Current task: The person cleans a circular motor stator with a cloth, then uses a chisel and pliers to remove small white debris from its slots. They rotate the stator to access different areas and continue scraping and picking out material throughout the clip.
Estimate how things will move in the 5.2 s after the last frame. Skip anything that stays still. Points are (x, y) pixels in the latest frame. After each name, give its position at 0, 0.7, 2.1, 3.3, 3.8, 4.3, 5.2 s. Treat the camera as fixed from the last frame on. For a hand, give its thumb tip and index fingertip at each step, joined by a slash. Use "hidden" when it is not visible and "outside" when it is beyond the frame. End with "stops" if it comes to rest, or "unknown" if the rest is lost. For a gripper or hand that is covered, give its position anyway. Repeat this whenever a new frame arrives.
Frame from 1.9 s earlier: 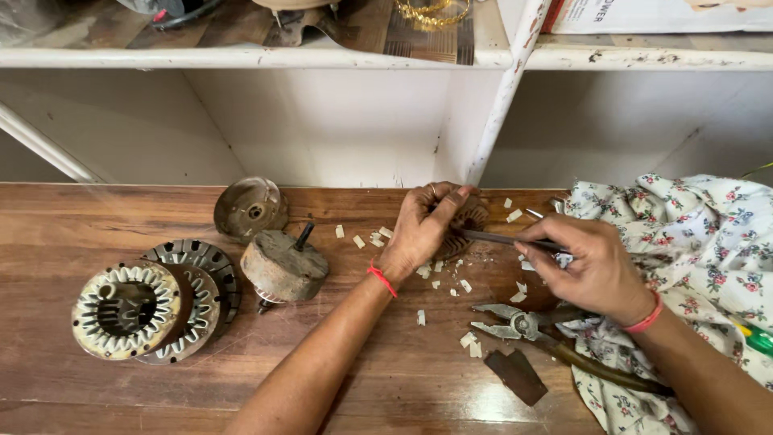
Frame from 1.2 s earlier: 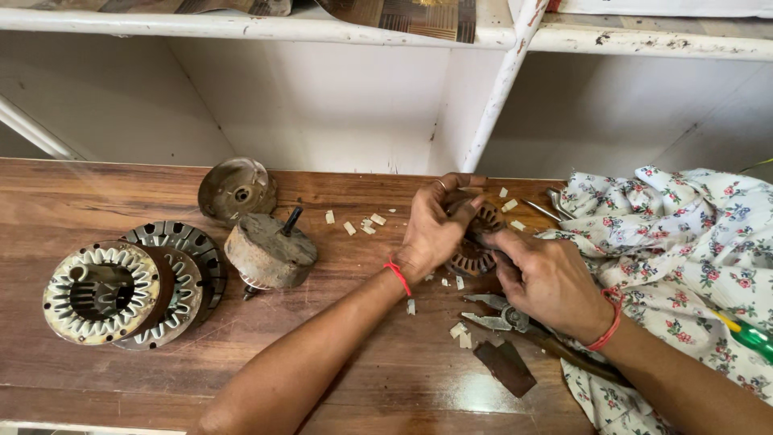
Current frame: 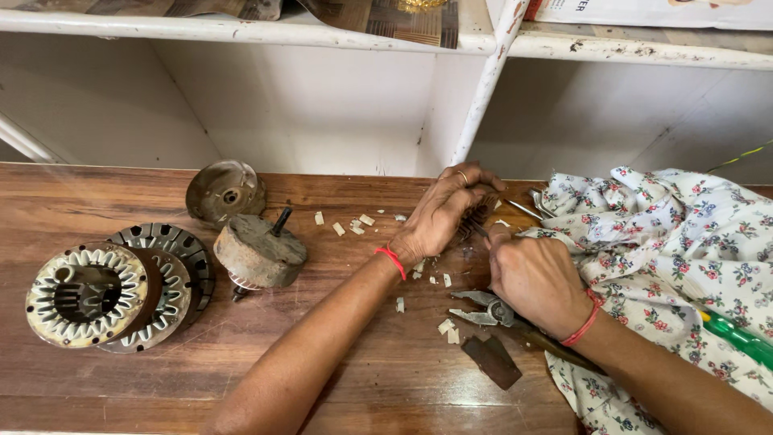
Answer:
flat dark metal file (chisel): (482, 232) (486, 239) (480, 232) (485, 230) (503, 232) (517, 239) (497, 228)
right hand: (504, 261)/(506, 261) (512, 263)/(511, 263) (506, 253)/(513, 262) (498, 249)/(505, 253) (534, 255)/(535, 251) (542, 250)/(534, 243) (527, 254)/(499, 237)

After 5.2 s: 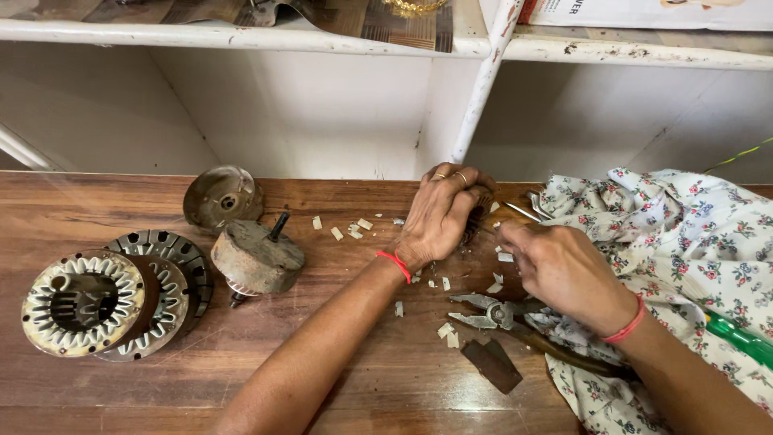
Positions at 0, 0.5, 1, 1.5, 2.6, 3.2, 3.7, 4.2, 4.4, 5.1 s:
small rusty slotted stator ring: (469, 213) (468, 213) (458, 211) (472, 203) stops
flat dark metal file (chisel): (498, 231) (491, 228) (493, 242) (497, 243) (480, 232) (473, 236) (474, 231) (477, 237) (476, 231) (479, 228)
left hand: (471, 193)/(487, 191) (472, 191)/(480, 181) (459, 184)/(475, 169) (472, 184)/(470, 175) (473, 188)/(481, 172) (469, 182)/(477, 169) (474, 189)/(479, 165) (471, 187)/(473, 168) (473, 187)/(477, 169) (475, 191)/(480, 171)
right hand: (528, 257)/(500, 240) (528, 259)/(502, 231) (514, 255)/(509, 241) (508, 260)/(504, 248) (504, 258)/(484, 223) (498, 267)/(477, 227) (514, 278)/(485, 225) (523, 275)/(487, 225) (515, 272)/(487, 223) (525, 260)/(486, 218)

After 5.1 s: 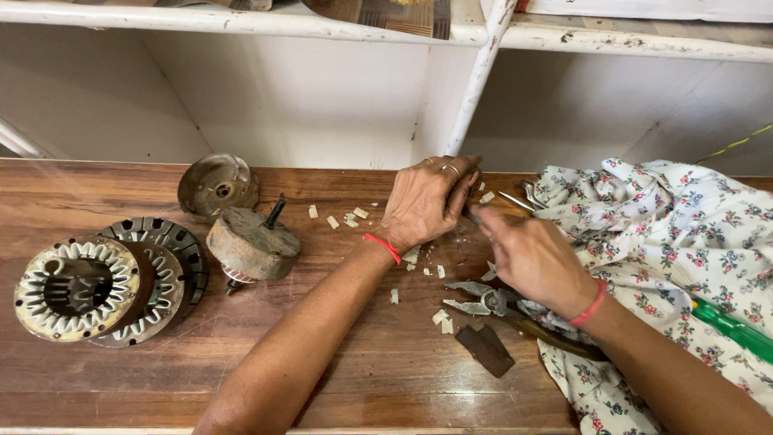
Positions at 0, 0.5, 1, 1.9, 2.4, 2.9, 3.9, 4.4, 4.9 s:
small rusty slotted stator ring: (470, 187) (463, 196) (467, 192) (463, 203) (462, 208) (437, 199) (463, 206) (447, 195) (455, 191)
flat dark metal file (chisel): (473, 213) (494, 216) (485, 212) (526, 205) (549, 224) stops
pliers with olive handles: (518, 313) (518, 313) (518, 313) (518, 313) (526, 310) (589, 262) (531, 215) (514, 233) (599, 239)
left hand: (470, 178)/(475, 159) (475, 185)/(482, 161) (480, 177)/(475, 167) (477, 174)/(476, 165) (473, 182)/(469, 176) (429, 182)/(437, 155) (425, 175)/(459, 169) (417, 162)/(432, 171) (428, 160)/(438, 163)
right hand: (518, 248)/(481, 206) (536, 252)/(501, 209) (517, 249)/(487, 205) (573, 248)/(541, 204) (517, 334)/(513, 277) (573, 284)/(587, 244) (515, 229)/(515, 201) (534, 295)/(515, 224) (579, 281)/(569, 238)

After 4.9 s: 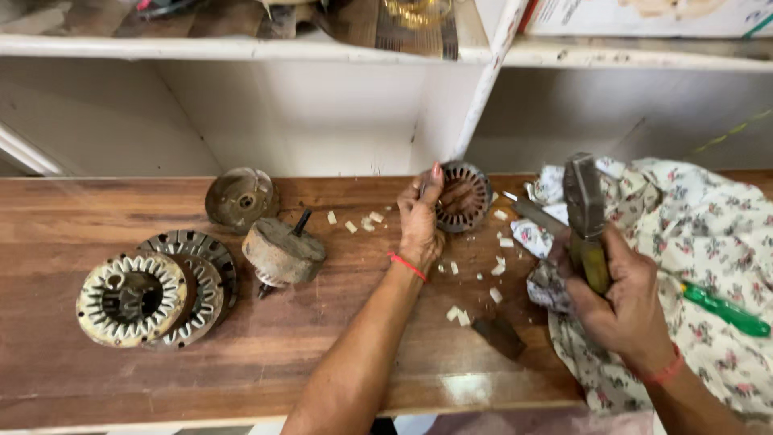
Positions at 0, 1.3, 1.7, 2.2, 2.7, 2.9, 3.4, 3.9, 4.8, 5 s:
small rusty slotted stator ring: (459, 196) (450, 196) (457, 197) (455, 209) (472, 215) (463, 208) (457, 202) (456, 202) (463, 204) (462, 212)
pliers with olive handles: (588, 236) (494, 255) (496, 249) (518, 223) (543, 205) (529, 217) (525, 214) (512, 206) (519, 212) (499, 230)
left hand: (434, 168)/(442, 171) (431, 172)/(442, 176) (440, 173)/(448, 176) (453, 181)/(453, 187) (482, 221)/(476, 188) (456, 183)/(463, 183) (429, 166)/(452, 182) (395, 167)/(455, 174) (397, 167)/(451, 171) (408, 167)/(460, 177)
right hand: (573, 272)/(563, 235) (515, 284)/(524, 268) (525, 297)/(532, 284) (541, 274)/(542, 264) (536, 250)/(534, 240) (531, 260)/(518, 240) (533, 258)/(558, 204) (516, 251)/(541, 192) (524, 245)/(548, 188) (523, 263)/(519, 207)

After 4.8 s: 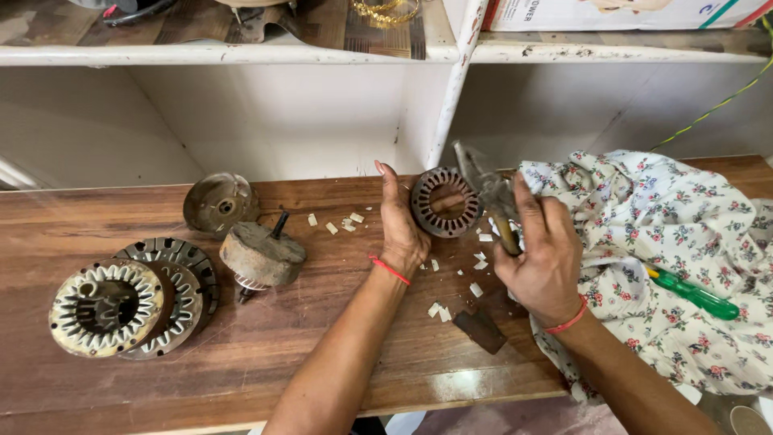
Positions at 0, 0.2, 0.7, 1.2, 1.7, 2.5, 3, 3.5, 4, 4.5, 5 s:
small rusty slotted stator ring: (446, 202) (445, 209) (449, 209) (463, 212) (454, 234) (459, 216) (446, 198) (448, 203) (450, 200) (446, 206) (442, 202)
pliers with olive handles: (499, 207) (482, 225) (550, 188) (550, 180) (524, 196) (537, 185) (484, 238) (504, 214) (474, 229) (492, 212) (480, 223)
left hand: (377, 168)/(433, 169) (388, 167)/(442, 175) (466, 203)/(457, 182) (485, 217)/(461, 205) (440, 215)/(457, 191) (450, 186)/(453, 185) (393, 173)/(431, 168) (376, 177)/(419, 179) (379, 178)/(416, 170) (377, 178)/(427, 179) (418, 179)/(412, 185)
right hand: (506, 239)/(525, 181) (508, 256)/(500, 202) (557, 216)/(551, 167) (557, 209)/(559, 162) (540, 221)/(538, 176) (547, 213)/(555, 166) (510, 276)/(477, 245) (503, 243)/(505, 224) (477, 255)/(503, 245) (492, 238)/(502, 228) (483, 251)/(505, 245)

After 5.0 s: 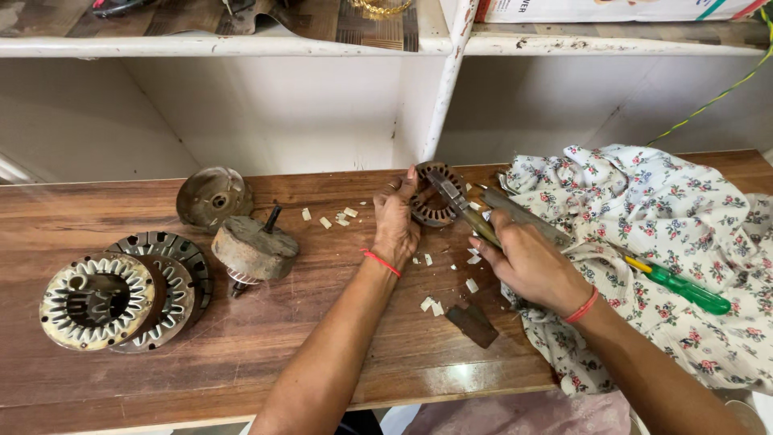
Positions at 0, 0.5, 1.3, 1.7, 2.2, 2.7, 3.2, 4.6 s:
small rusty slotted stator ring: (434, 195) (431, 189) (420, 194) (401, 200) (382, 203) (391, 207) stops
pliers with olive handles: (470, 215) (492, 217) (562, 198) (576, 208) (591, 216) stops
grey cylindrical rotor with shaft: (255, 249) (255, 249) (255, 249) (255, 249) (255, 249) (255, 249) (255, 249) (474, 223)
left hand: (410, 171)/(404, 177) (407, 169)/(416, 174) (406, 170)/(403, 162) (394, 170)/(393, 166) (374, 181)/(362, 179) (382, 190)/(373, 186) (321, 271)/(270, 172) (498, 259)/(453, 187)
right hand: (472, 244)/(495, 238) (495, 245)/(513, 250) (568, 218)/(585, 199) (501, 180)/(510, 167) (498, 197)/(504, 183) (495, 199)/(503, 183) (496, 198)/(505, 182) (498, 195)/(499, 179)

